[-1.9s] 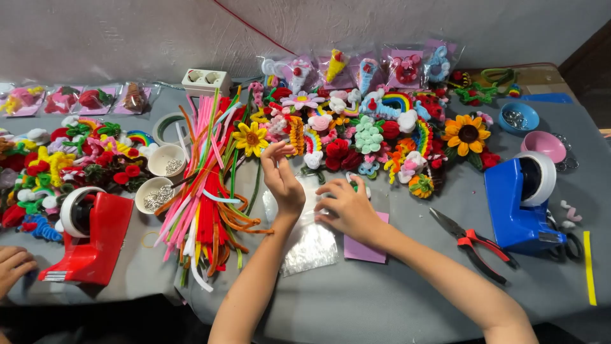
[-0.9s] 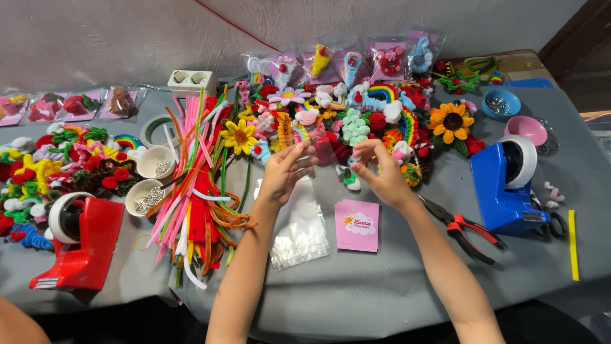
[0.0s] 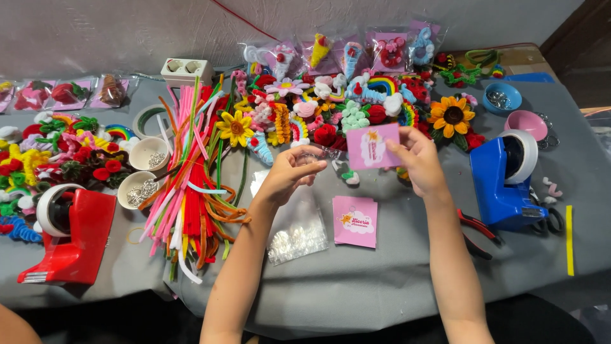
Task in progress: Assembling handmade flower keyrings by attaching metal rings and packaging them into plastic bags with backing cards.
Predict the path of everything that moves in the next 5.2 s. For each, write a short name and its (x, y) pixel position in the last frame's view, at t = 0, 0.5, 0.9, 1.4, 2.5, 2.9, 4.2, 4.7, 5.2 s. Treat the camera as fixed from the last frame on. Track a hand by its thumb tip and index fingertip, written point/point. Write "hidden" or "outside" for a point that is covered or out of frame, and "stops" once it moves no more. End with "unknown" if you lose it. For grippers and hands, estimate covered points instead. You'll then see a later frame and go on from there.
clear plastic bag: (323, 158) (324, 166) (324, 168) (325, 185) (333, 197) (327, 209) (278, 198) (262, 216) (262, 216)
pink backing card: (373, 146) (383, 138) (380, 142) (360, 161) (340, 191) (329, 208) (278, 200) (261, 216) (261, 216)
left hand: (324, 165)/(321, 154) (332, 175)/(329, 157) (332, 177)/(329, 157) (336, 181)/(333, 166) (344, 178)/(343, 170) (347, 177)/(347, 170) (283, 154)/(277, 152) (243, 145)/(240, 136) (237, 145)/(235, 128)
right hand: (387, 141)/(387, 132) (399, 134)/(400, 126) (395, 139)/(397, 129) (371, 156)/(377, 137) (357, 162)/(352, 173) (348, 178)/(342, 188) (373, 141)/(361, 145) stops

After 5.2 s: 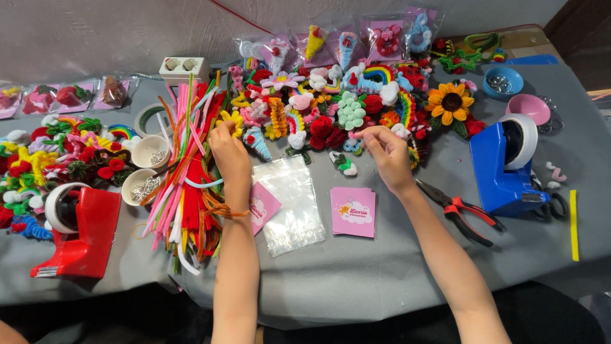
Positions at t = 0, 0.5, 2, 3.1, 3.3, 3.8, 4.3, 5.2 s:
yellow pipe-cleaner flower: (230, 123) (252, 108) (339, 183) (335, 185) (330, 179) (329, 173) (332, 170) (325, 163)
left hand: (235, 141)/(232, 124) (253, 124)/(247, 109) (339, 171)/(340, 167) (337, 175)/(336, 175) (331, 170)/(329, 171) (331, 169)/(329, 169) (329, 160)/(328, 158) (329, 157)/(336, 158)
right hand: (366, 133)/(356, 137) (366, 134)/(356, 137) (341, 161)/(339, 158) (339, 163)/(335, 165) (334, 165)/(334, 163) (340, 159)/(333, 155) (348, 155)/(347, 150) (339, 171)/(335, 167)

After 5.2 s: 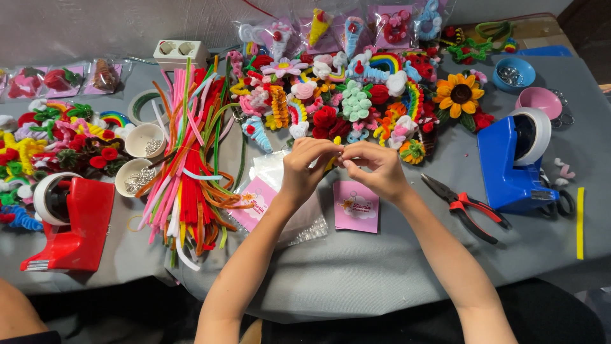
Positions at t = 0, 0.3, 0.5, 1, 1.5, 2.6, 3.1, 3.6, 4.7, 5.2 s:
yellow pipe-cleaner flower: (333, 155) (333, 155) (334, 156) (334, 158) (336, 163) (337, 140) (336, 138) (331, 168) (333, 167) (332, 171)
left hand: (335, 148)/(343, 149) (336, 149)/(343, 150) (336, 149)/(343, 150) (337, 151)/(343, 152) (343, 157)/(348, 155) (339, 155)/(339, 150) (341, 156)/(336, 155) (345, 177)/(346, 160) (342, 174)/(345, 165) (342, 179)/(347, 172)
right hand: (344, 163)/(340, 159) (345, 163)/(341, 160) (345, 164)/(342, 160) (346, 162)/(343, 161) (350, 163)/(349, 165) (353, 165)/(354, 165) (353, 165)/(353, 165) (357, 173)/(357, 174) (354, 175)/(355, 176) (351, 174)/(347, 178)

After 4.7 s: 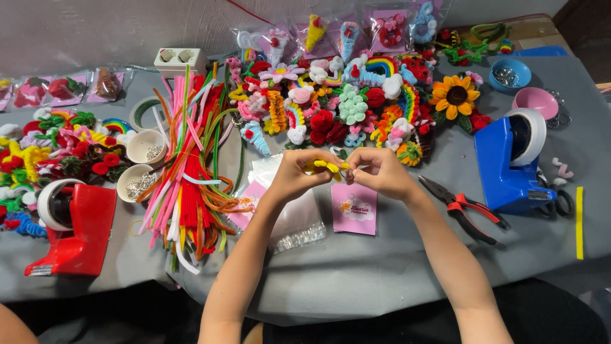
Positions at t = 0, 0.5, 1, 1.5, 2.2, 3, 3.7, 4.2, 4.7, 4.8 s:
yellow pipe-cleaner flower: (330, 168) (329, 173) (323, 154) (322, 157) (316, 152) stops
left hand: (338, 175)/(342, 167) (339, 181)/(344, 173) (339, 155)/(332, 148) (343, 157)/(335, 151) (329, 148)/(322, 143) (332, 147)/(324, 142) (331, 145)/(321, 140) (321, 138)/(315, 132) (324, 142)/(317, 137) (326, 141)/(316, 135)
right hand: (351, 176)/(352, 178) (348, 176)/(344, 179) (343, 152)/(348, 146) (345, 152)/(344, 150) (335, 141)/(339, 149) (331, 138)/(334, 147) (331, 139)/(325, 139) (332, 137)/(334, 136) (337, 137)/(330, 137) (338, 134)/(330, 135)

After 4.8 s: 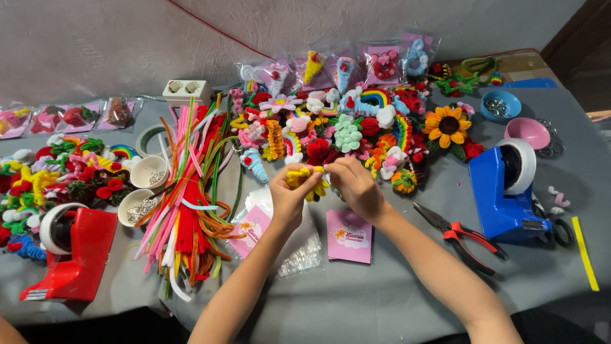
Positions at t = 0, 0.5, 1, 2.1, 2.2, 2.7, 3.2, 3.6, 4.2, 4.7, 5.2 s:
yellow pipe-cleaner flower: (306, 182) (309, 178) (318, 183) (318, 182) (317, 182) (316, 182) (315, 181) (317, 183) (317, 181) (317, 181) (321, 183)
small metal jump ring: hidden hidden hidden hidden hidden hidden hidden (406, 215) (402, 228) stops
left hand: (321, 172)/(312, 166) (315, 170)/(308, 166) (324, 173)/(323, 169) (323, 172)/(323, 169) (323, 173)/(323, 169) (321, 171)/(321, 168) (320, 171)/(320, 168) (323, 171)/(318, 164) (323, 171)/(322, 169) (323, 172)/(322, 169) (327, 173)/(326, 171)
right hand: (332, 166)/(324, 167) (553, 112)/(551, 106) (551, 119)/(551, 117) (536, 125)/(540, 120) (530, 130)/(534, 127) (524, 135)/(525, 129) (554, 122)/(555, 114) (413, 226)/(408, 218) (507, 95)/(500, 93) (495, 115)/(494, 117) (508, 79)/(514, 77)

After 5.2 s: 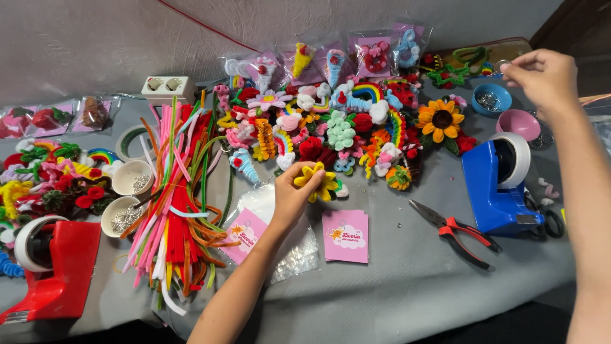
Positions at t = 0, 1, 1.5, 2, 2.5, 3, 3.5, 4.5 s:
yellow pipe-cleaner flower: (316, 182) (318, 180) (321, 184) (336, 195) (339, 196) (336, 197) (339, 201) (333, 191)
small metal jump ring: (399, 226) (399, 226) (397, 225) (348, 185) hidden hidden hidden hidden
large metal key ring: (503, 67) (394, 244) stops
left hand: (322, 172)/(321, 169) (325, 170)/(320, 164) (325, 173)/(324, 167) (341, 189)/(339, 181) (346, 190)/(343, 182) (349, 193)/(343, 191) (346, 191)/(344, 192) (338, 187)/(337, 187)
right hand: (502, 68)/(508, 67) (409, 215)/(398, 207) (398, 226)/(399, 225) (352, 189)/(352, 189) (353, 187)/(352, 189) (349, 191)/(346, 195) (351, 188)/(349, 193) (342, 184)/(341, 187)

